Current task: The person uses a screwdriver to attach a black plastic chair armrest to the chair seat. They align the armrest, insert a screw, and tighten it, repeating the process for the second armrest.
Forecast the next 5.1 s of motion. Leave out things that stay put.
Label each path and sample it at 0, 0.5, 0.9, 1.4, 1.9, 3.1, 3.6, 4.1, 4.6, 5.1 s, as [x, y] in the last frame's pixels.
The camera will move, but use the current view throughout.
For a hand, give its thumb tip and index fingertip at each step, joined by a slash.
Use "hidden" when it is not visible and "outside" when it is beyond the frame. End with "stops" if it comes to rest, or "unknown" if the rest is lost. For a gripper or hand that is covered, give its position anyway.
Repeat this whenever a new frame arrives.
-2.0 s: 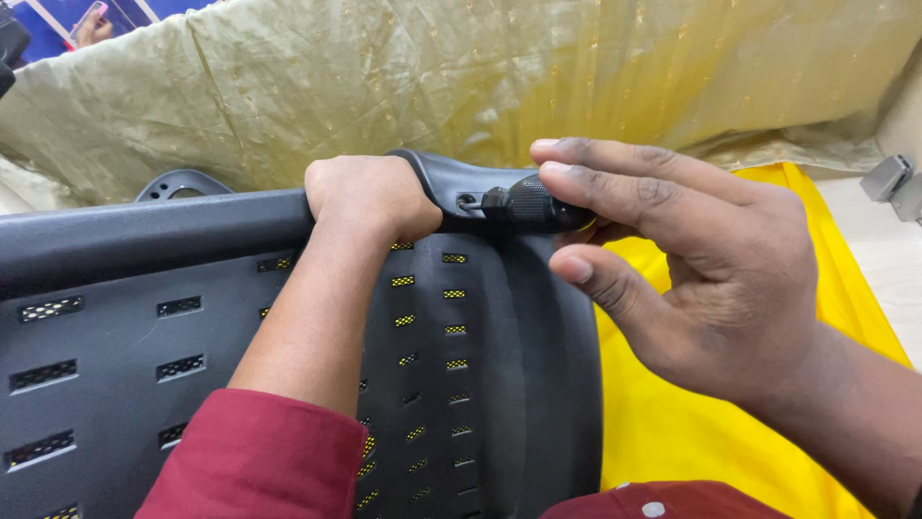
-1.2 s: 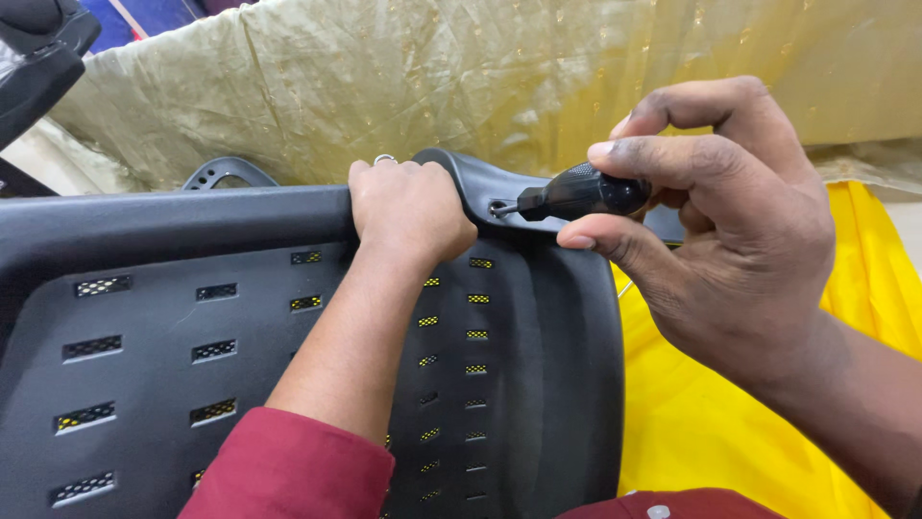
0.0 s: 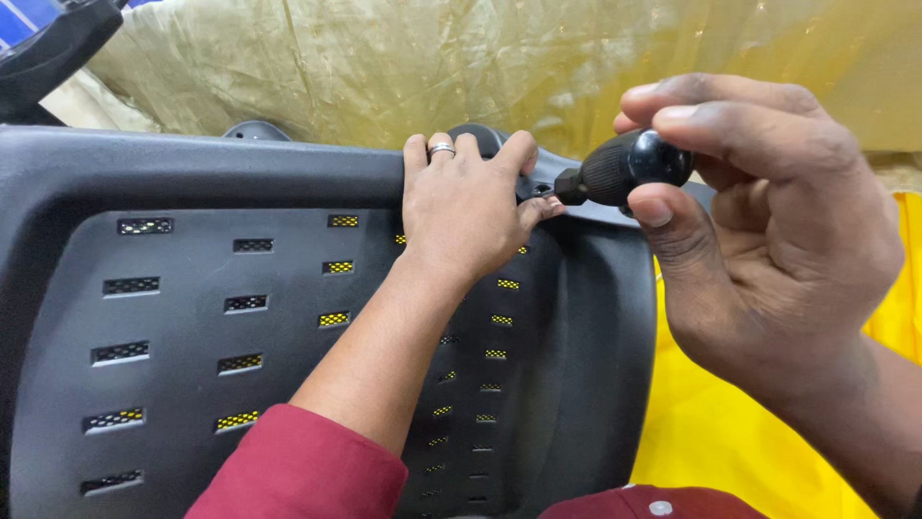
black-handled screwdriver: [602, 174] [573, 187] [610, 169] [623, 160] [619, 169] [631, 215] [605, 209] [625, 193] [617, 198] [616, 193]
left hand: [557, 206]/[518, 167] [546, 206]/[528, 168] [549, 234]/[492, 140] [544, 221]/[487, 142] [532, 213]/[468, 195] [527, 212]/[463, 198] [511, 212]/[439, 199] [514, 212]/[439, 198] [510, 212]/[436, 195] [502, 216]/[429, 198]
right hand: [635, 202]/[683, 138] [582, 211]/[616, 165] [594, 195]/[676, 132] [636, 171]/[720, 123] [664, 183]/[735, 145] [688, 289]/[650, 207] [654, 219]/[650, 229] [665, 239]/[650, 195] [683, 231]/[666, 191] [645, 157]/[636, 213]

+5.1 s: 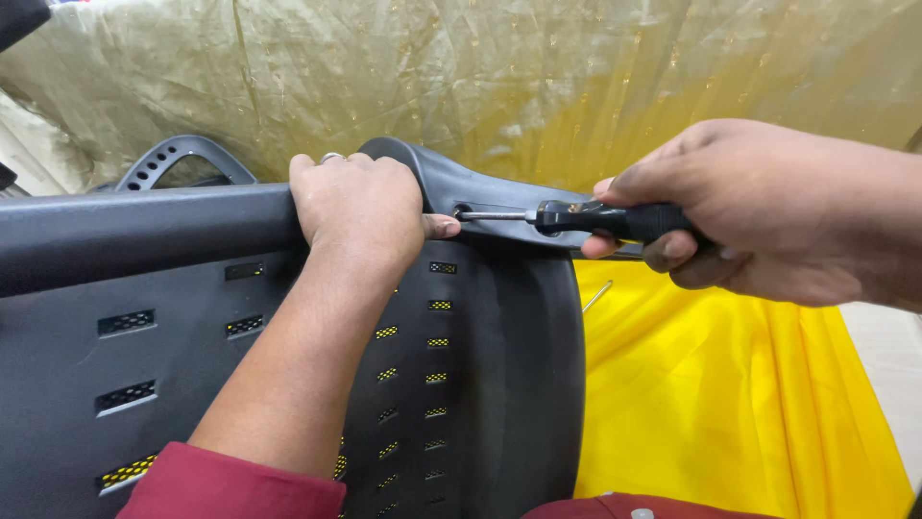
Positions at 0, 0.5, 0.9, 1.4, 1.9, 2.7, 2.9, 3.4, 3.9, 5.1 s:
black-handled screwdriver: [565, 216] [613, 167] [541, 163] [547, 168] [555, 169] [694, 187] [756, 226] outside [863, 345] [911, 244]
black perforated chair seat shell: [194, 372] [194, 372] [229, 345] [292, 338] [328, 335] [322, 226] [367, 156] [422, 46] [375, 106] [448, 171]
black plastic armrest: [526, 200] [526, 200] [578, 232] [593, 231] [579, 239] [704, 272] [752, 308] [839, 367] [685, 392] [736, 345]
left hand: [459, 234]/[387, 213] [470, 222]/[393, 195] [460, 244]/[424, 187] [491, 240]/[458, 162] [378, 488]/[322, 510] [225, 349]/[170, 332] [219, 228]/[164, 193] [320, 102]/[289, 66] [361, 144]/[340, 110] [423, 216]/[419, 215]
right hand: [591, 184]/[583, 235] [640, 208]/[636, 195] [556, 175]/[554, 184] [547, 203]/[553, 185] [554, 201]/[567, 187] [694, 213]/[682, 198] [747, 243]/[732, 224] [914, 304]/[901, 276] [818, 358]/[841, 334] [851, 293]/[904, 286]

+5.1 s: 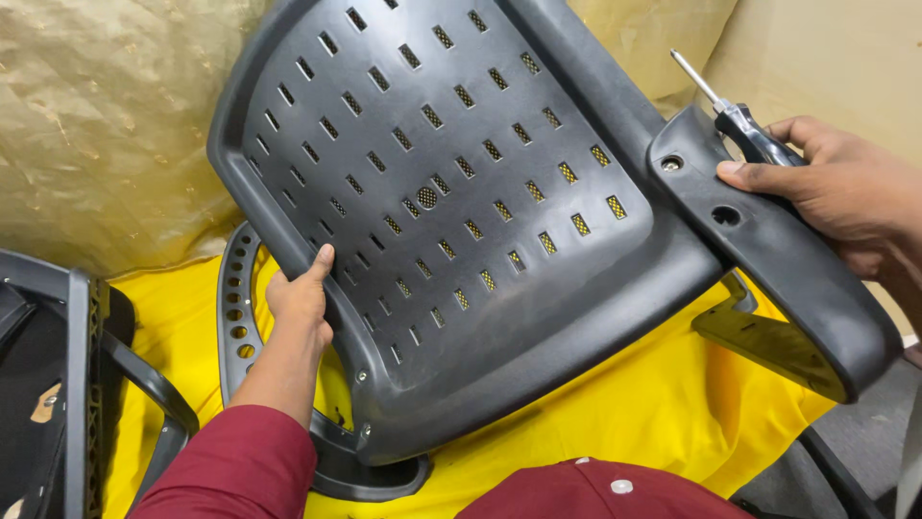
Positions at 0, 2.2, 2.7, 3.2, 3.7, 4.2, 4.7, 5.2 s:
black-handled screwdriver: [740, 128] hidden [637, 156] [418, 331] [392, 377] [402, 359] [456, 384] [449, 402]
black perforated chair seat shell: [444, 185] [458, 185] [411, 222] [394, 275] stops
small metal screw: hidden [291, 390] [291, 390] [291, 390] [302, 404] [313, 420] [326, 436] hidden
left hand: [330, 249]/[316, 251] [417, 327]/[401, 311] [396, 365]/[389, 350] [330, 433]/[317, 416] [327, 435]/[293, 398] [320, 450]/[311, 422] [319, 441]/[319, 434] [320, 417]/[327, 399]

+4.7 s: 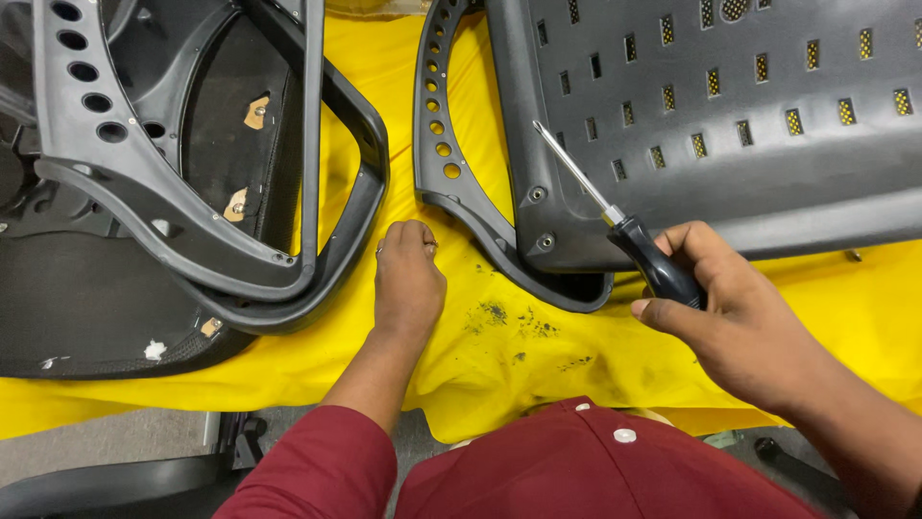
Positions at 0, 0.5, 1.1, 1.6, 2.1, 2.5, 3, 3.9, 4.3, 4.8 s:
black-handled screwdriver: [632, 241] [621, 256] [651, 293] [696, 295] [819, 308] outside outside outside outside outside
black perforated chair seat shell: [728, 58] [728, 58] [725, 75] [753, 66] [769, 54] [851, 38] outside outside outside outside
black plastic armrest: [461, 202] [461, 202] [468, 207] [461, 172] [480, 167] [492, 138] [624, 100] [677, 163] [577, 71] [683, 106]
small metal screw: [429, 247] hidden hidden hidden [378, 227] stops
left hand: [425, 247]/[428, 240] [430, 226]/[439, 212] [452, 188]/[458, 210] [477, 185]/[464, 171] [487, 162]/[450, 104] [477, 87]/[519, 94] [631, 43]/[642, 75] outside/[719, 34] outside/[592, 34] [622, 2]/[678, 37]
right hand: [638, 304]/[654, 264] [586, 283]/[602, 291] [594, 271]/[599, 283] [642, 251]/[648, 260] [735, 244]/[731, 247] [900, 243]/[873, 212] outside outside outside [848, 83]/[807, 41]

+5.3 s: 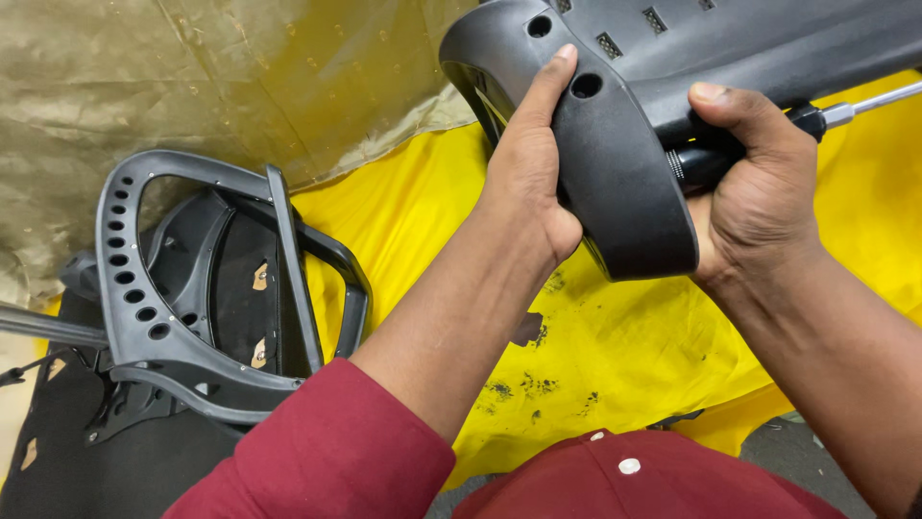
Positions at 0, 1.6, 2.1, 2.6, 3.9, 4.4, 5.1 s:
black-handled screwdriver: [800, 125] [833, 138] hidden hidden outside outside outside
black perforated chair seat shell: [735, 36] [718, 10] outside outside outside outside outside
black plastic armrest: [602, 133] [593, 147] [584, 153] [534, 160] [467, 169] [477, 187] [494, 193]
left hand: [563, 49]/[602, 71] [555, 67]/[590, 88] [549, 81]/[578, 97] [516, 90]/[544, 112] [458, 98]/[475, 119] [464, 110]/[482, 144] [479, 126]/[495, 159]
right hand: [696, 91]/[665, 58] [800, 118]/[757, 141] unknown

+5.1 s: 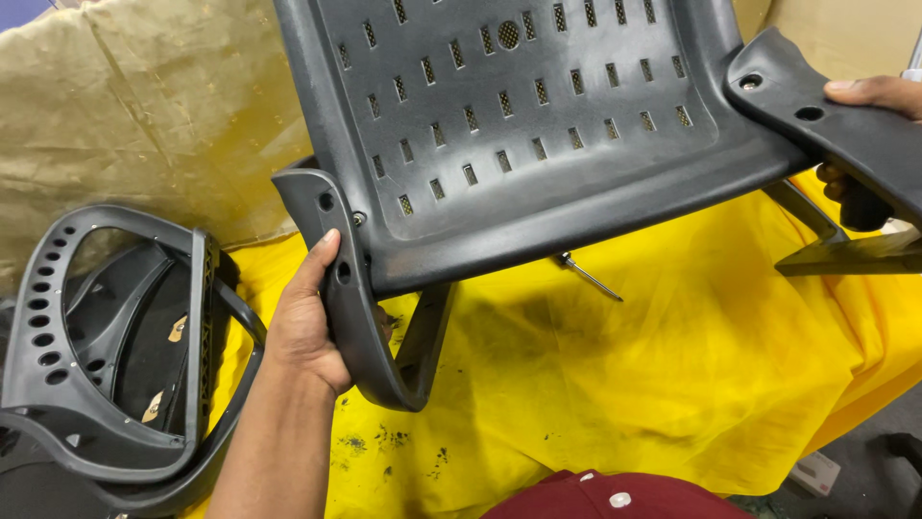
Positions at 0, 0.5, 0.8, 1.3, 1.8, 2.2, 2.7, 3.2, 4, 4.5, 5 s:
black-handled screwdriver: [869, 202] [860, 188] [833, 191] [836, 156] [848, 198] [672, 301] [517, 307] [521, 293] [526, 303] [506, 320] [510, 311]
black perforated chair seat shell: [511, 72] [529, 66] [542, 73] [548, 86] [556, 111] [548, 150] [522, 166] [533, 150] [572, 144] stops
black plastic armrest: [833, 127] [847, 103] [859, 107] [786, 186] [775, 194] [763, 239] stops
black plastic armrest: [349, 288] [369, 285] [351, 276] [383, 283] [399, 288] [419, 284] [418, 265] [416, 228] [427, 187] [453, 185] [472, 164]
left hand: [331, 232]/[352, 258] [349, 235]/[373, 242] [331, 229]/[364, 225] [377, 273]/[403, 265] [393, 273]/[412, 265] [411, 266]/[418, 255] [401, 235]/[421, 231] [389, 181]/[415, 181] [408, 107]/[436, 110] [437, 100]/[433, 134] [452, 99]/[482, 104]
right hand: [828, 100]/[803, 170] [815, 121]/[770, 149] [827, 123]/[777, 122] [797, 169]/[759, 162] [794, 187]/[788, 178] [639, 280]/[645, 287] [506, 266]/[478, 262] [491, 263]/[476, 257] [501, 262]/[468, 260] [461, 290]/[458, 273] [475, 267]/[468, 267]

